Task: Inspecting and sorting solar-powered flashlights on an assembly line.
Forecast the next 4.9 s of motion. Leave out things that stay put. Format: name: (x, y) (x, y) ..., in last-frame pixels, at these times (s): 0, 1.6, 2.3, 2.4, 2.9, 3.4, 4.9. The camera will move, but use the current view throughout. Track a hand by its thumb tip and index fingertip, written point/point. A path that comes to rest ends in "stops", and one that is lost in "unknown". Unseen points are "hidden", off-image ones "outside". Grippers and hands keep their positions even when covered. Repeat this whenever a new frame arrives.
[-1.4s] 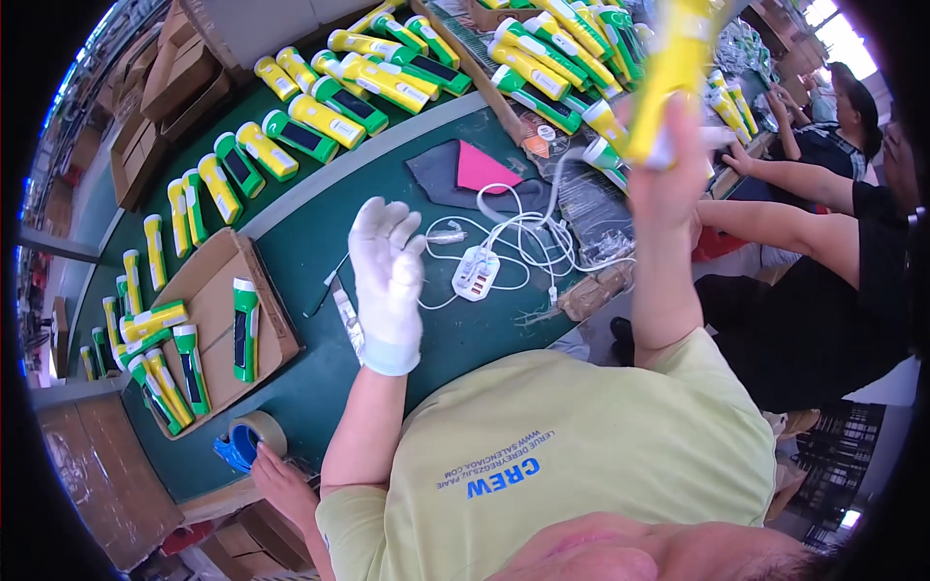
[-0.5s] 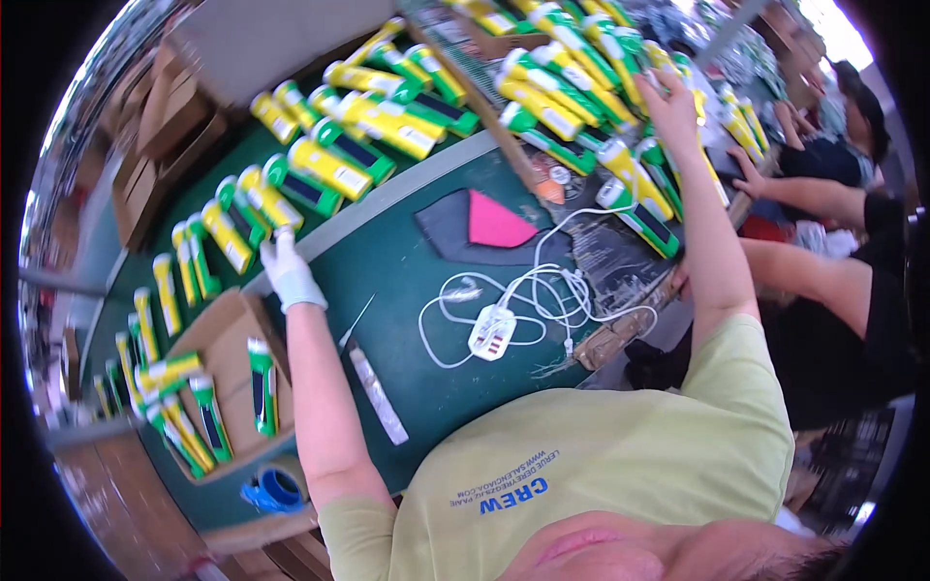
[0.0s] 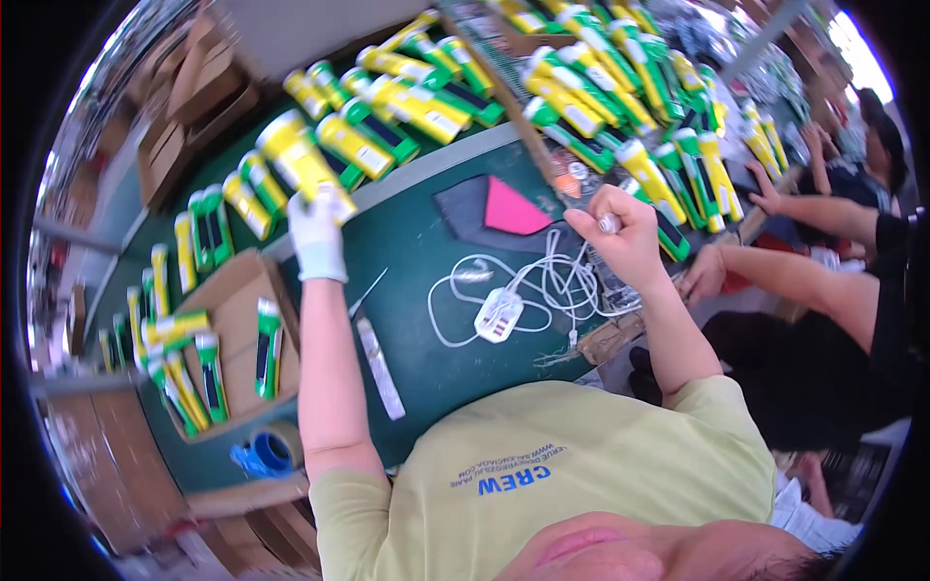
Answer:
yellow and green flashlight: hidden (501, 150) (446, 242) (449, 241) (358, 305) (286, 344) (358, 309)
yellow and green flashlight: (307, 166) (307, 225) stops
green-handled screwdriver: (363, 296) (363, 296) (363, 296) (363, 296) hidden hidden (458, 356)
white charging cable: (584, 254) (593, 251) (538, 264) (539, 259) (572, 275) (428, 240) (513, 274)
left hand: (325, 187)/(314, 183) (478, 219)/(474, 189) (407, 223)/(468, 224) (412, 222)/(469, 224) (321, 289)/(376, 275) (249, 342)/(295, 312) (320, 294)/(377, 278)
right hand: (571, 217)/(605, 227) (571, 189)/(581, 160) (489, 313)/(481, 313) (490, 313)/(481, 312) (576, 276)/(574, 270) (362, 323)/(350, 316) (493, 339)/(470, 340)

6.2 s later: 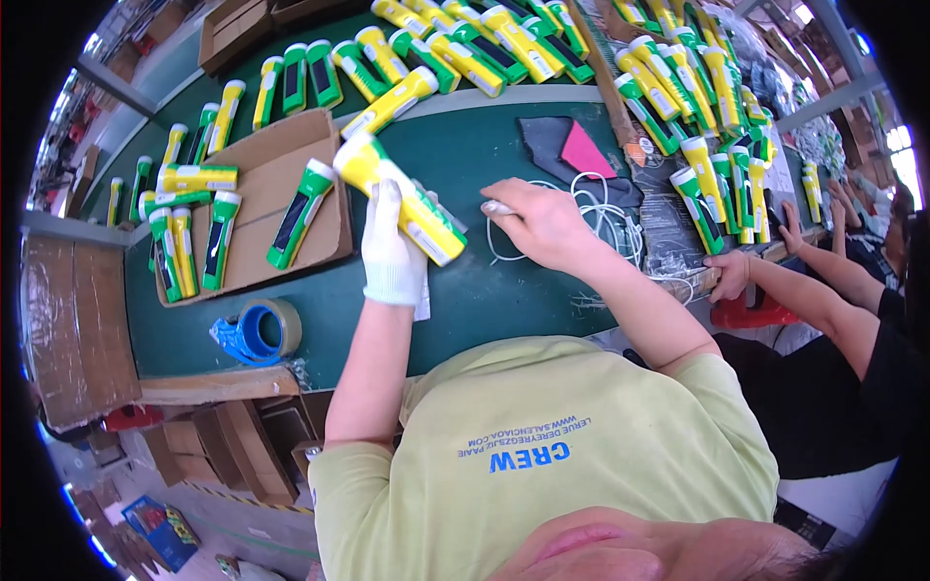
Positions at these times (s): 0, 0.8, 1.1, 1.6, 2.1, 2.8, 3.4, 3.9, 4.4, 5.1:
yellow and green flashlight: (398, 198) (749, 153) (733, 109) (701, 68) hidden hidden hidden hidden hidden hidden
blue tape dispenser with tape roll: (259, 333) (259, 333) (259, 333) (259, 333) (259, 333) (254, 316) (331, 360) hidden hidden hidden
white charging cable: (559, 189) (685, 187) (657, 176) (672, 205) (612, 192) (489, 224) (449, 309) (477, 275) (490, 270) (490, 271)
left hand: (392, 182)/(403, 175) (398, 218)/(399, 199) (402, 224)/(408, 212) (457, 200)/(460, 190) (236, 283)/(218, 274) (241, 331)/(243, 325) (332, 368)/(325, 368) unknown
right hand: (495, 218)/(491, 192) (747, 223)/(731, 177) (707, 133)/(683, 119) (709, 104)/(724, 98) (624, 143)/(624, 135) (448, 276)/(454, 260) (410, 362)/(422, 344) (411, 379)/(430, 357) (404, 366)/(418, 355) (403, 367)/(416, 358)

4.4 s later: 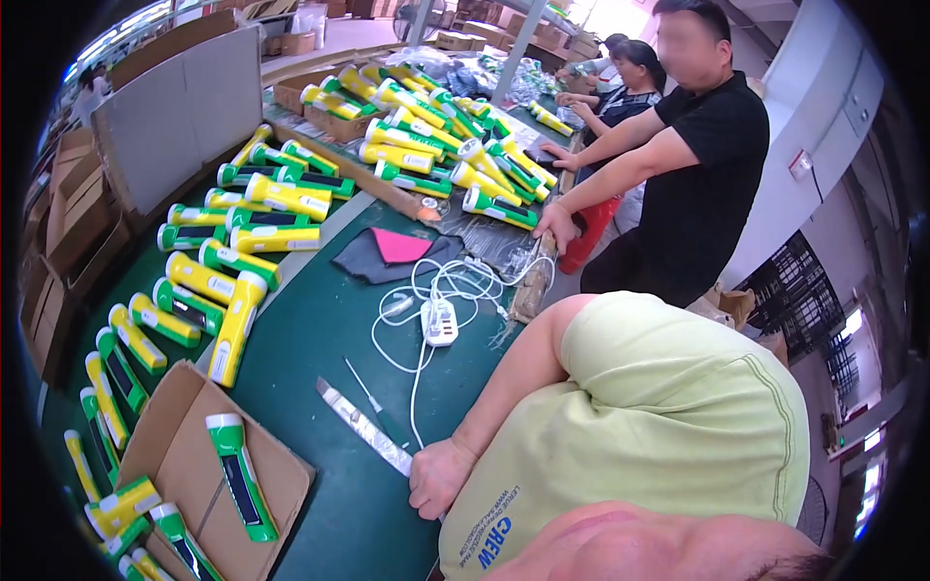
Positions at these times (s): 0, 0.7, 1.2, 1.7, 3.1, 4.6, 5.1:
white charging cable: (416, 392) (416, 393) (416, 392) hidden (411, 393) (420, 435) (413, 396)

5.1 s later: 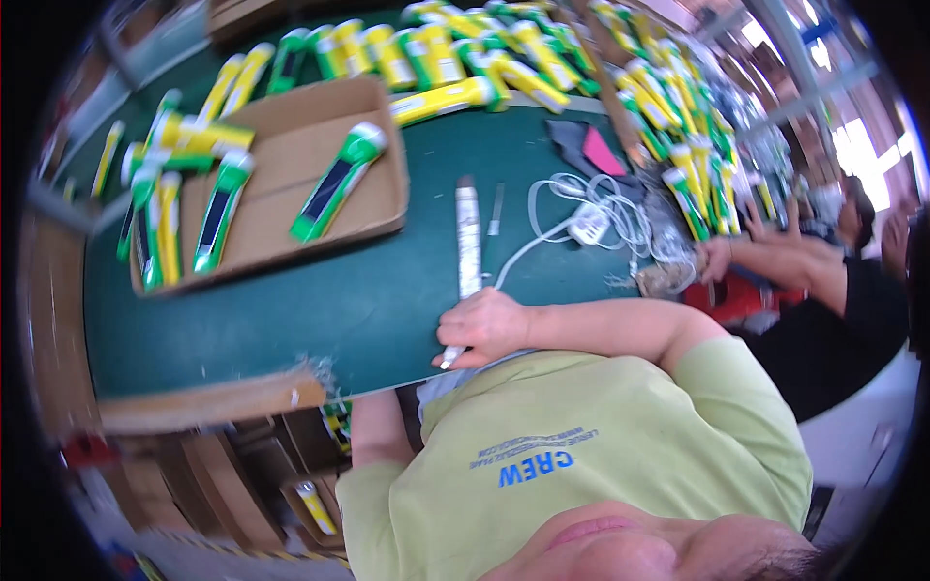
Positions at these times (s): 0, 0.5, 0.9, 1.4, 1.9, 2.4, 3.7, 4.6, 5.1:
yellow and green flashlight: (517, 80) (517, 80) (517, 80) (537, 88) (567, 146) (504, 154) (548, 178) (548, 151) (554, 140)
white charging cable: (523, 251) (578, 195) (621, 168) (610, 178) (631, 179) (619, 175) (624, 162) (629, 164) (626, 171)
left hand: (401, 338)/(400, 321) (423, 422)/(416, 417) (553, 116)/(548, 111) (535, 100)/(517, 64) (554, 165)/(531, 125) (502, 111)/(521, 129) (541, 124)/(561, 142) (546, 118)/(546, 124) (561, 104)/(567, 107)
right hand: (444, 363)/(468, 338) (536, 302)/(563, 281) (628, 153)/(645, 172) (615, 159)/(626, 174) (622, 130)/(603, 115) (628, 143)/(612, 143) (597, 152)/(586, 150) (574, 209)/(582, 160) (584, 175)/(568, 196)

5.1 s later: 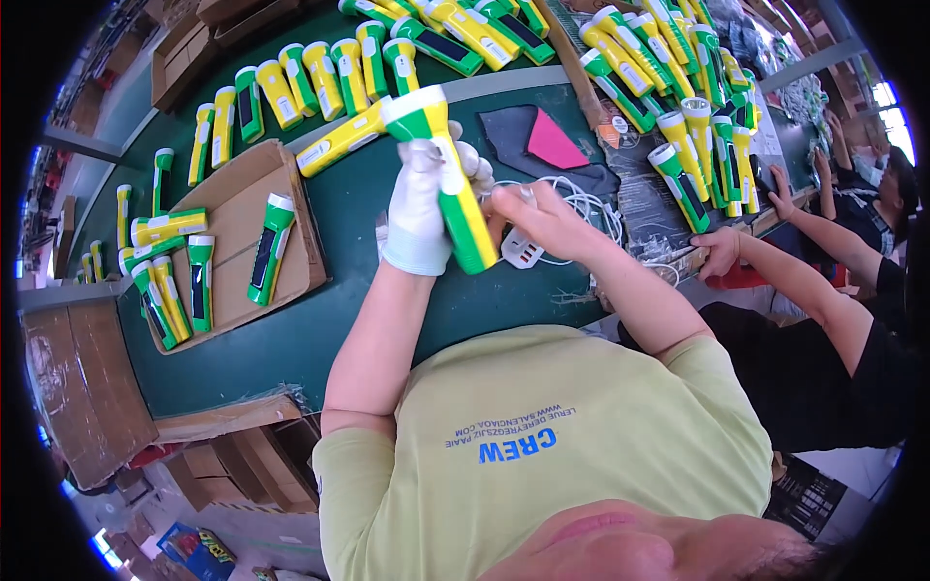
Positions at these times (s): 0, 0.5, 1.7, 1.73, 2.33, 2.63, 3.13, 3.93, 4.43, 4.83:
yellow and green flashlight: (346, 138) (366, 131) (512, 206) (508, 200) (428, 193) (426, 210) (458, 200) (463, 226) (462, 229) (408, 212)
yellow and green flashlight: (443, 179) (620, 46) hidden hidden hidden hidden hidden hidden hidden hidden
white charging cable: (559, 184) (632, 171) (571, 210) (569, 210) (549, 192) (556, 186) (539, 181) (536, 195) (549, 173) (551, 180)
left hand: (418, 153)/(455, 131) (405, 163)/(383, 117) (483, 227)/(504, 226) (489, 235)/(483, 214) (429, 167)/(443, 164) (406, 173)/(436, 177) (467, 187)/(462, 163) (420, 174)/(481, 172) (454, 199)/(458, 177) (361, 166)/(428, 156)
right hand: (494, 205)/(488, 224) (629, 99)/(636, 98) (522, 149)/(519, 147) (522, 156)/(520, 151) (546, 172)/(532, 144) (504, 217)/(497, 199) (484, 275)/(476, 272) (501, 193)/(491, 189) (508, 217)/(505, 212) (563, 215)/(584, 195)

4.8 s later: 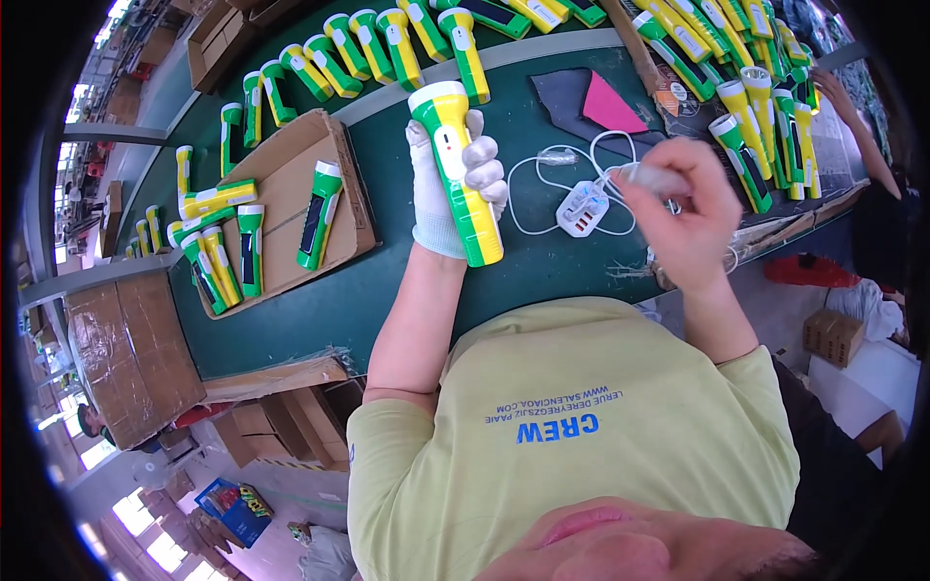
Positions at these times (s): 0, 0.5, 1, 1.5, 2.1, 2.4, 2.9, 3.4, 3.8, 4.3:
yellow and green flashlight: (458, 173) (495, 139) (755, 60) (810, 148) hidden hidden hidden hidden hidden hidden
yellow and green flashlight: (465, 55) (465, 55) (465, 55) (472, 49) (547, 131) (553, 178) (511, 150) (497, 161) (477, 135) (515, 174)
white charging cable: (607, 142) (617, 139) (676, 135) (711, 175) (653, 154) (643, 198) (610, 159) (617, 139) (608, 141) (572, 164)
left hand: (406, 126)/(476, 115) (487, 120)/(493, 100) (501, 128)/(495, 102) (506, 87)/(467, 49) (507, 177)/(494, 132) (466, 185)/(462, 143) (519, 134)/(523, 123) (482, 128)/(500, 131) (477, 108)/(486, 96) (470, 134)/(528, 127)
right hand: (620, 181)/(642, 160) (521, 220)/(531, 161) (698, 102)/(693, 80) (776, 120)/(800, 128) (656, 105)/(648, 113) (644, 122)/(609, 115) (632, 110)/(601, 98) (546, 191)/(531, 180) (536, 266)/(525, 264) (566, 157)/(547, 153)

